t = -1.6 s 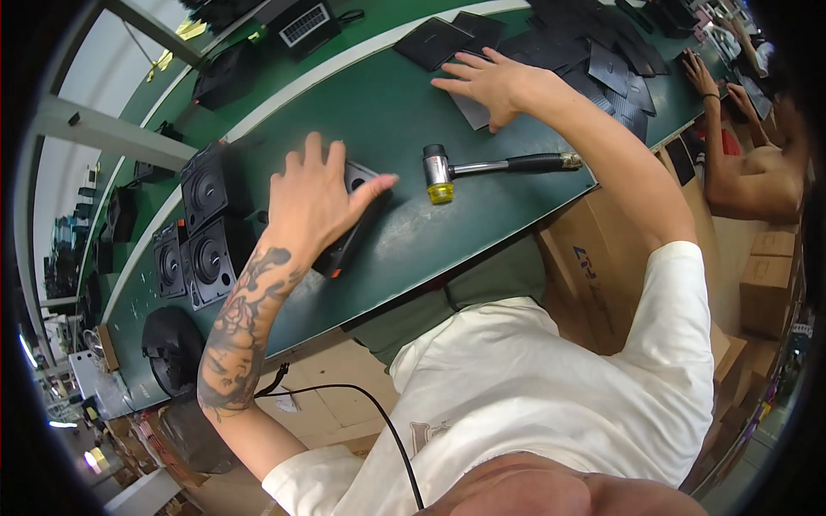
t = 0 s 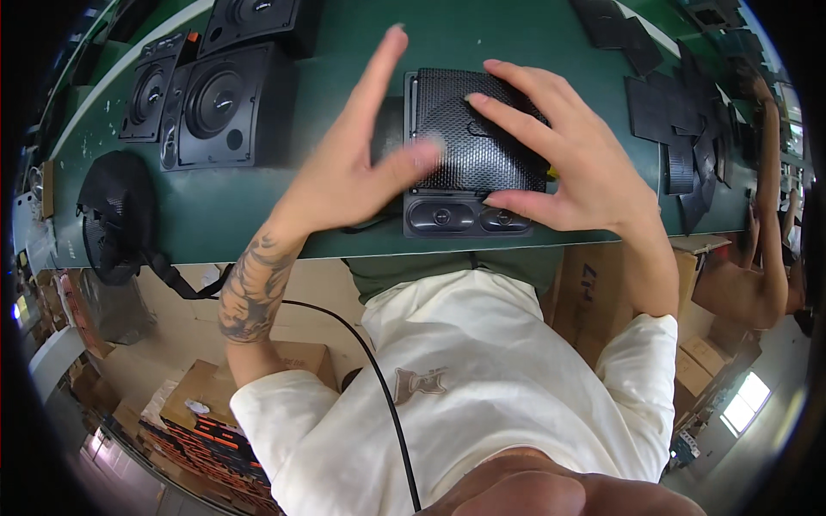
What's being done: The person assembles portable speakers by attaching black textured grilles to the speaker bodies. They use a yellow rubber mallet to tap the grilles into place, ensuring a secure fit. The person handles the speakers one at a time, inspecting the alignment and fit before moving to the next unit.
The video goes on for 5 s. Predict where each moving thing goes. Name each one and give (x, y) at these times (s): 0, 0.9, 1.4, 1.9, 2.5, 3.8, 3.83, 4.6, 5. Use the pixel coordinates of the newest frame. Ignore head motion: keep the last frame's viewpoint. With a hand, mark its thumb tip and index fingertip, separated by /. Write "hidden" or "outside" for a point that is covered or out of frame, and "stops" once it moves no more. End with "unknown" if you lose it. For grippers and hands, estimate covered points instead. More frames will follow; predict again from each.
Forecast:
black portable speaker with orange trim: (470, 155) (472, 153) (471, 154) (471, 157) (469, 154) (483, 112) (483, 112) (478, 131) (464, 134)
black mesh speaker grille: (478, 132) (478, 135) (475, 136) (476, 140) (474, 132) (465, 166) (465, 166) (460, 162) (455, 153)
left hand: (435, 159)/(399, 39) (441, 122)/(425, 60) (428, 98)/(432, 62) (420, 63)/(432, 70) (445, 151)/(416, 64) (402, 186)/(330, 80) (399, 186)/(319, 74) (446, 158)/(372, 39) (422, 142)/(404, 71)
right hand: (502, 195)/(479, 99) (507, 210)/(480, 116) (504, 206)/(474, 118) (501, 206)/(474, 122) (492, 179)/(477, 112) (552, 171)/(575, 91) (570, 168)/(607, 84) (486, 167)/(561, 97) (475, 145)/(561, 72)

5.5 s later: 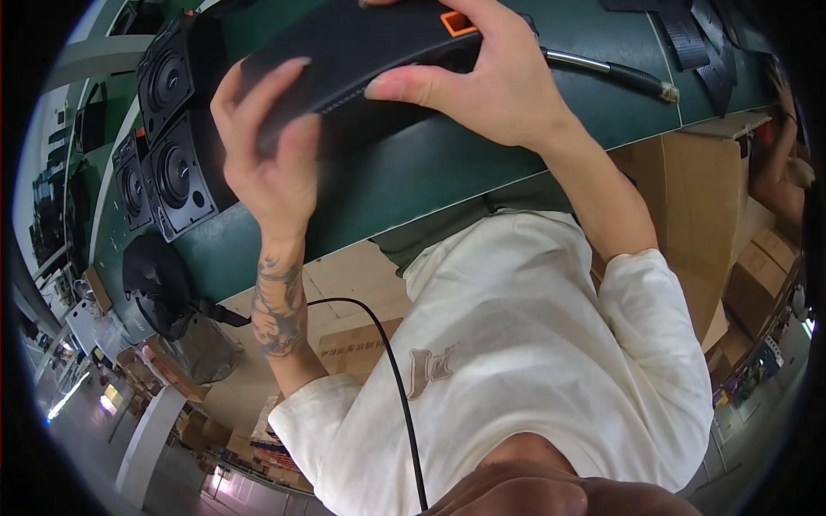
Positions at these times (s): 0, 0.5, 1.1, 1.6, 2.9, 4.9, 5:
black portable speaker with orange trim: (368, 71) (404, 69) (376, 118) (395, 119) (436, 92) (428, 91) (425, 95)
black mesh speaker grille: (361, 116) (391, 128) (356, 131) (375, 127) (405, 100) stops
yellow and black rubber mallet: (587, 64) (587, 64) (587, 64) outside (283, 15) outside (483, 4)
left hand: (315, 119)/(287, 63) (367, 140)/(327, 66) (280, 93)/(297, 69) (305, 88)/(308, 60) (365, 104)/(327, 25) (326, 60)/(350, 33) (325, 62)/(345, 34)
right hand: (381, 99)/outside (419, 113)/(430, 9) (539, 75)/outside outside outside (524, 12)/outside (518, 20)/outside

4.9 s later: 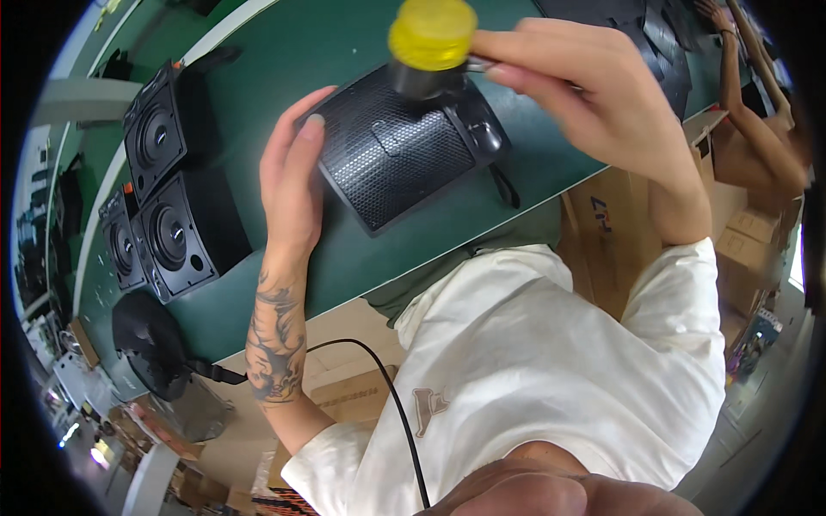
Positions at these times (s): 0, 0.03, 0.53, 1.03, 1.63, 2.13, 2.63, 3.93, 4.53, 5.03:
black portable speaker with orange trim: (407, 144) (403, 148) (372, 142) (308, 73) outside outside outside hidden hidden hidden
yellow and black rubber mallet: (478, 63) (471, 70) (562, 94) (572, 107) stops
black portable speaker with orange trim: hidden hidden outside outside outside outside outside (354, 192) (400, 160) (414, 158)
black mesh speaker grille: hidden hidden (570, 22) (570, 22) (570, 22) (570, 22) (570, 22) (570, 22) (565, 22) (549, 17)
left hand: (318, 119)/(336, 91) (316, 121)/(332, 92) (403, 221)/(397, 154) (362, 39)/outside outside unknown
right hand: (506, 74)/(472, 41) (500, 81)/(467, 49) (565, 105)/(562, 82) (516, 183)/(520, 173) (492, 212)/(486, 197) (508, 223)/(502, 201) (515, 226)/(509, 199) (578, 31)/outside (597, 54)/outside (572, 58)/outside

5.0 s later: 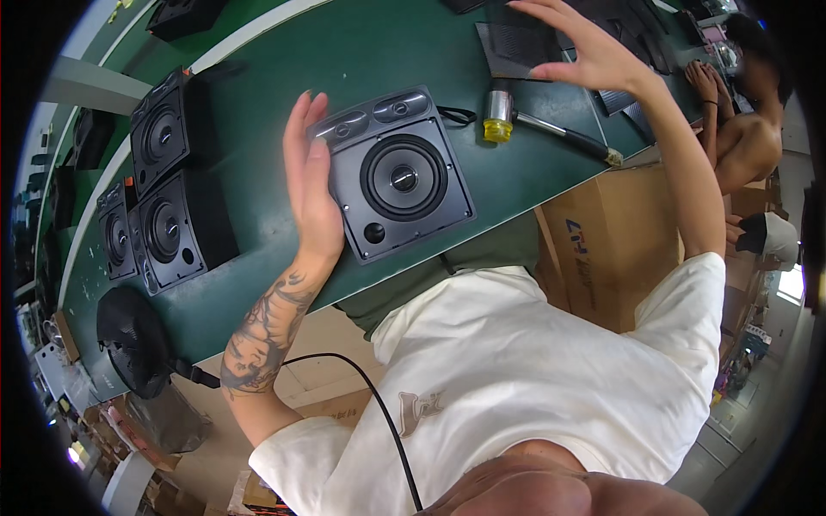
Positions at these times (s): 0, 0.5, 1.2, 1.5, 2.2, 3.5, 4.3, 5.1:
black portable speaker with orange trim: (396, 174) (405, 174) (404, 174) (400, 173) (400, 167) (393, 165) (379, 173) (374, 168)
black mesh speaker grille: (523, 41) (402, 188) (404, 187) (400, 189) (403, 182) (405, 191) (401, 209) (401, 204)
left hand: (321, 137)/(315, 90) (310, 151)/(320, 112) (309, 151)/(322, 109) (315, 150)/(327, 108) (335, 147)/(319, 112) (338, 172)/(292, 108) (332, 198)/(281, 125) (342, 204)/(269, 124)
right hand: (543, 79)/(514, 1) (457, 225)/(381, 175) (456, 224)/(382, 176) (451, 222)/(377, 183) (438, 229)/(374, 172) (445, 145)/(446, 74) (463, 156)/(438, 79) (442, 146)/(411, 79)

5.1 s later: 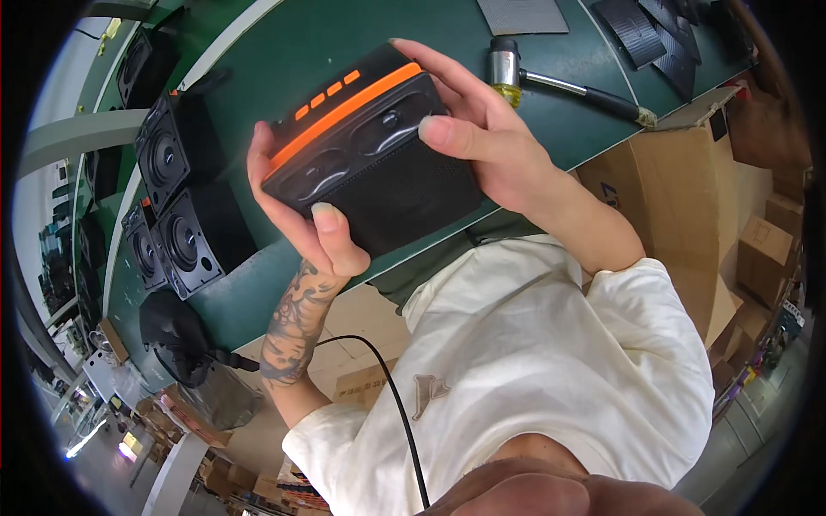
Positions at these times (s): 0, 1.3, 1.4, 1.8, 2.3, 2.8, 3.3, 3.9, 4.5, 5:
black portable speaker with orange trim: (374, 152) (386, 122) (368, 126) (376, 88) (349, 107) (368, 111) (372, 118) (370, 112) (367, 118) (354, 117)
black mesh speaker grille: (398, 193) (397, 163) (382, 155) (414, 137) (386, 143) (392, 146) (392, 141) (391, 132) (387, 139) (373, 143)
left hand: (329, 207)/(252, 132) (328, 152)/(314, 95) (307, 144)/(300, 92) (367, 171)/(293, 92) (324, 140)/(257, 101) (339, 156)/(244, 107) (346, 156)/(247, 104) (357, 149)/(262, 97) (348, 158)/(254, 101) (325, 138)/(261, 98)
right hand: (426, 130)/(395, 53) (437, 120)/(441, 27) (437, 130)/(435, 26) (417, 127)/outside (382, 141)/(324, 34) (408, 130)/(434, 24) (410, 123)/(439, 17) (414, 123)/(435, 14) (428, 138)/(419, 10) (394, 118)/(405, 10)

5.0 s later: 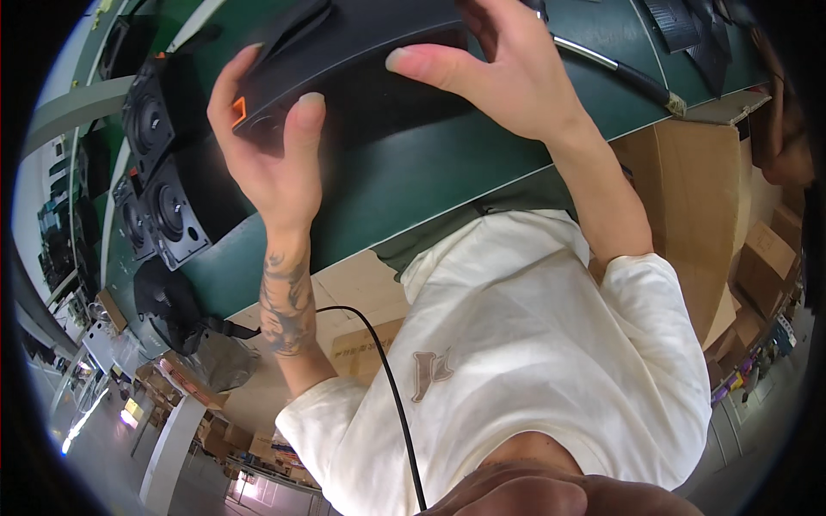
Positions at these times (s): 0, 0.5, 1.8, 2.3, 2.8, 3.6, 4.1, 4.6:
yellow and black rubber mallet: (590, 54) (590, 54) (537, 24) (598, 61) stops
black portable speaker with orange trim: (351, 71) (322, 68) (344, 38) (369, 78) (349, 44) (370, 53) (372, 47) (340, 48)
black mesh speaker grille: (372, 101) (328, 59) (359, 39) (374, 53) (318, 89) (376, 100) (372, 98) (361, 69)
left hand: (317, 94)/(247, 53) (245, 54)/(238, 46) (370, 81)/outside (384, 96)/outside (243, 104)/(266, 57) (300, 117)/(253, 35) (314, 110)/(251, 28) (355, 109)/(255, 48)
right hand: (397, 73)/outside (463, 28)/outside (535, 26)/outside (523, 70)/outside (389, 70)/outside (434, 55)/outside (403, 77)/outside (367, 63)/outside

